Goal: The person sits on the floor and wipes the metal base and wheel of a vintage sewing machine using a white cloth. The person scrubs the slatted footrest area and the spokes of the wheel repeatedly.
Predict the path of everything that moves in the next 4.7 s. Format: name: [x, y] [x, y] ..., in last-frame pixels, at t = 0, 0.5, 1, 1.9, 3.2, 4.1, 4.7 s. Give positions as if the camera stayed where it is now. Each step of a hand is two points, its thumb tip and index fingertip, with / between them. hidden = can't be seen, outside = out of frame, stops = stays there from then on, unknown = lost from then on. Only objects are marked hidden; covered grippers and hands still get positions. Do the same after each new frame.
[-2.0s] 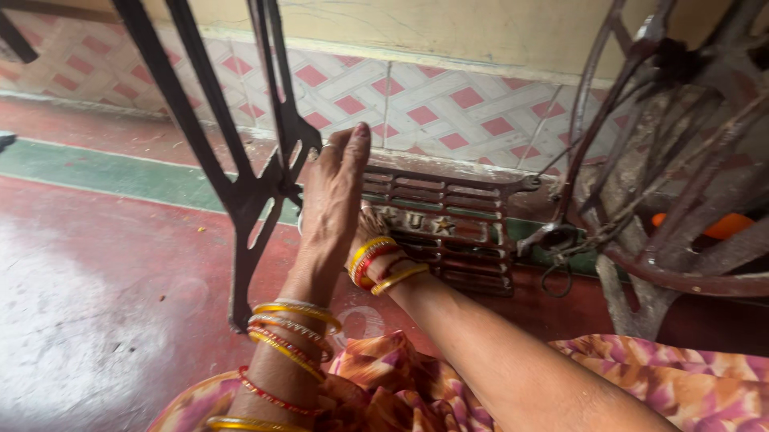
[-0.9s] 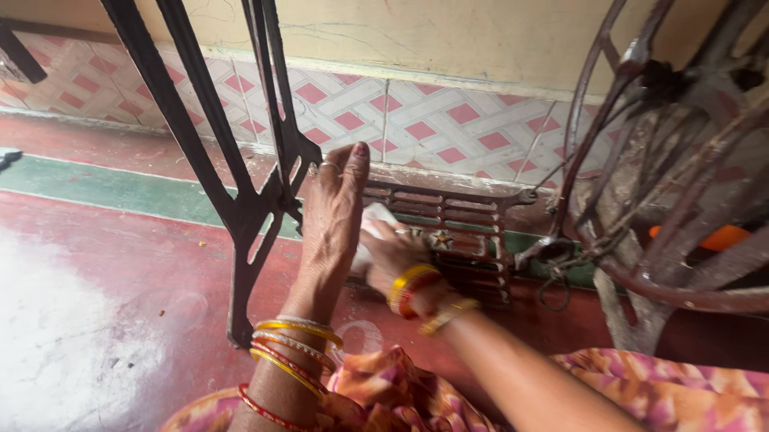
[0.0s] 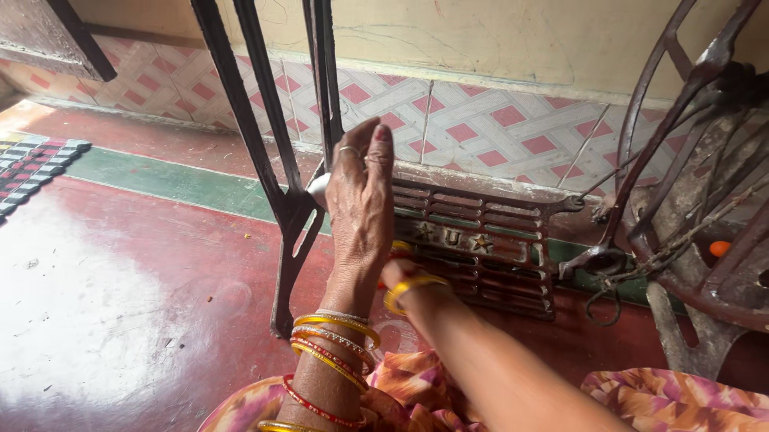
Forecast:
white cloth: [318, 188] [310, 212] [300, 239] [296, 106] [269, 81] [282, 121] [274, 71]
left hand: [376, 129]/[371, 122] [359, 124]/[352, 116] [355, 125]/[344, 114] [307, 123]/[227, 104] [256, 125]/[226, 97] [239, 139]/[229, 102] [235, 123]/[244, 105]
right hand: [364, 251]/[358, 225] [349, 248]/[348, 217] [337, 249]/[341, 212] [286, 145]/[316, 84] [278, 143]/[302, 84] [296, 171]/[307, 124] [302, 131]/[314, 77]

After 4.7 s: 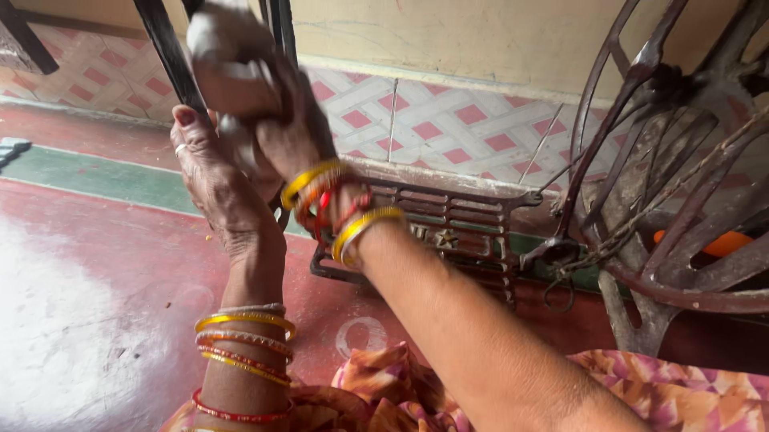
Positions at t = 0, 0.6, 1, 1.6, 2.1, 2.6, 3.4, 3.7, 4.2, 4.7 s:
white cloth: [231, 66] [237, 67] [274, 176] [273, 178] [261, 167] [283, 222] [276, 145] [260, 112] [277, 98] [310, 169]
left hand: [183, 118]/[198, 100] [186, 117]/[201, 98] [192, 122]/[201, 103] [157, 126]/[208, 102] [159, 120]/[211, 106] [169, 113]/[198, 101] [198, 117]/[167, 91] [218, 116]/[163, 90] [205, 118]/[170, 97] [190, 120]/[169, 96]
right hand: [264, 127]/[274, 72] [253, 109]/[263, 37] [263, 210]/[273, 152] [263, 219]/[277, 186] [263, 206]/[269, 163] [268, 253]/[274, 224] [284, 175]/[279, 144] [242, 151]/[258, 118] [291, 106]/[292, 65] [323, 193]/[329, 154]

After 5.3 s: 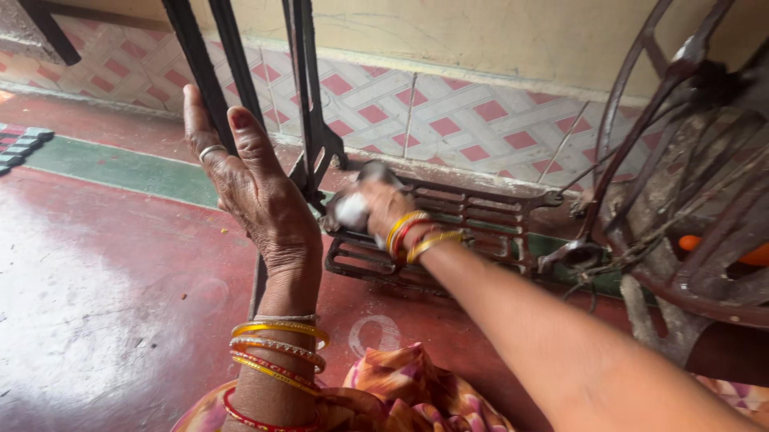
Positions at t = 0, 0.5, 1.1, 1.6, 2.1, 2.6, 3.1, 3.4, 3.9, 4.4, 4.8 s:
white cloth: [354, 204] [354, 223] [435, 193] [377, 187] [462, 242] [361, 228] [503, 256] [370, 230] [499, 210] [366, 187] [493, 208]
left hand: [233, 113]/[184, 86] [238, 112]/[192, 88] [241, 116]/[192, 88] [252, 111]/[188, 93] [250, 117]/[194, 96] [262, 127]/[183, 96] [262, 117]/[200, 101] [263, 117]/[196, 101] [257, 115]/[197, 97] [261, 121]/[196, 97] [285, 121]/[206, 89]
right hand: [370, 218]/[345, 196] [364, 224]/[334, 220] [455, 214]/[440, 190] [378, 202]/[381, 178] [489, 272]/[451, 242] [386, 257]/[361, 229] [520, 292]/[499, 258] [389, 257]/[366, 232] [512, 234]/[501, 207] [363, 207]/[365, 186] [497, 235]/[484, 205]

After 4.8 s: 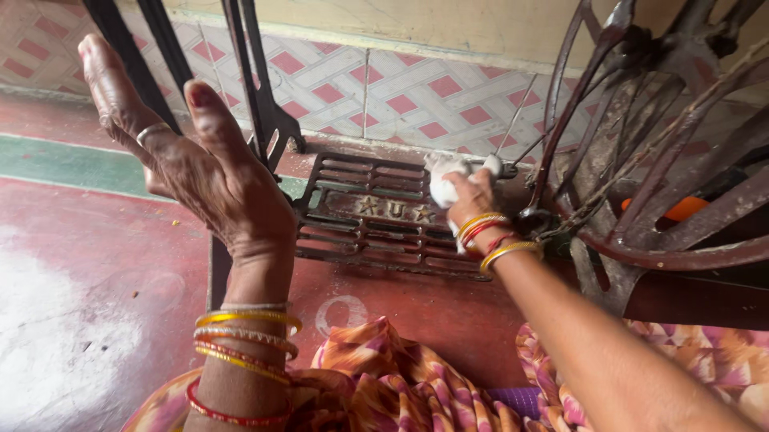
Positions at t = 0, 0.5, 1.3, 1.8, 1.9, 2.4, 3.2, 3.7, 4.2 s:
white cloth: [452, 180] [338, 208] [373, 211] [458, 211] [420, 206] [414, 214] [391, 207] [417, 189] [428, 175]
left hand: [203, 97]/[104, 65] [299, 119]/[284, 95] [388, 184]/[365, 176] [397, 192]/[367, 174] [399, 194]/[366, 171] [388, 178]/[343, 158] [393, 187]/[355, 170] [398, 181]/[359, 163] [385, 178]/[352, 170]
right hand: [458, 207]/[443, 178] [344, 238]/[327, 213] [364, 246]/[348, 224] [472, 247]/[456, 217] [426, 244]/[413, 216] [435, 233]/[418, 213] [392, 222]/[380, 204] [414, 218]/[406, 191] [431, 167]/[437, 165]

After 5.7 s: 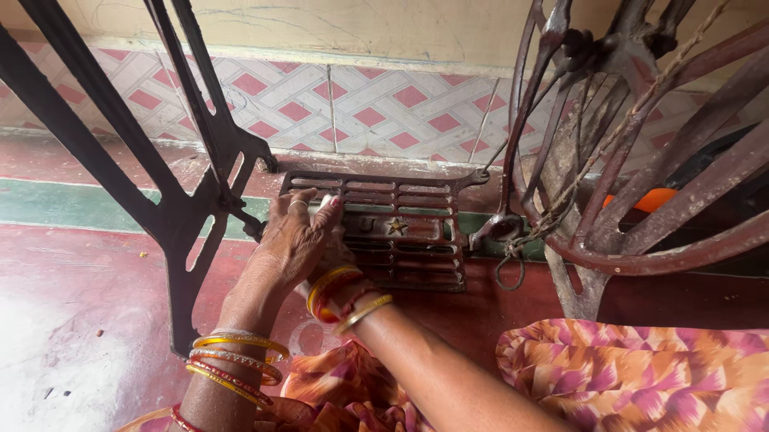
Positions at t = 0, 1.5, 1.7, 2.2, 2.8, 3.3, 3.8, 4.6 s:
white cloth: [327, 211] [408, 235] [345, 223] [429, 233] [327, 192] [433, 187] [299, 197] [371, 287]
left hand: [333, 200]/[308, 191] [344, 204]/[317, 196] [342, 207]/[316, 196] [346, 204]/[319, 197] [341, 201]/[312, 192] [344, 197]/[320, 190] [335, 199]/[309, 191] [429, 219]/[404, 206]
right hand: [289, 251]/[285, 220] [413, 264]/[410, 241] [310, 260]/[307, 235] [448, 259]/[425, 232] [306, 233]/[314, 214] [417, 229]/[424, 189] [284, 247]/[267, 220] [392, 294]/[372, 263]

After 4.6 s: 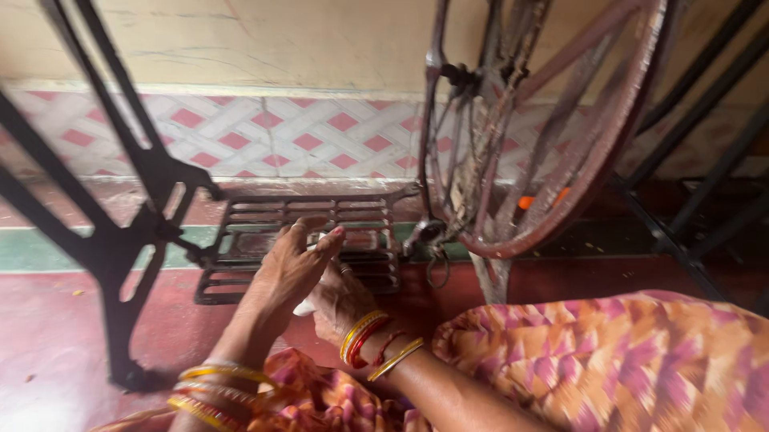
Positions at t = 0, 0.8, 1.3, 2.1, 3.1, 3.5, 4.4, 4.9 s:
white cloth: [308, 300] [298, 232] [339, 231] [337, 249] [410, 85] [403, 192] [399, 188] [404, 195]
left hand: [343, 231]/[328, 222] [312, 230]/[284, 222] [337, 230]/[310, 219] [297, 214]/[290, 214] [292, 218]/[283, 216] [295, 218]/[287, 217] [303, 220]/[297, 220] [311, 220]/[305, 219]
right hand: [329, 304]/[308, 277] [275, 276]/[277, 246] [342, 251]/[340, 238] [357, 258]/[335, 236] [414, 143]/[408, 101] [405, 230]/[402, 192] [407, 214]/[415, 180] [413, 226]/[417, 193]

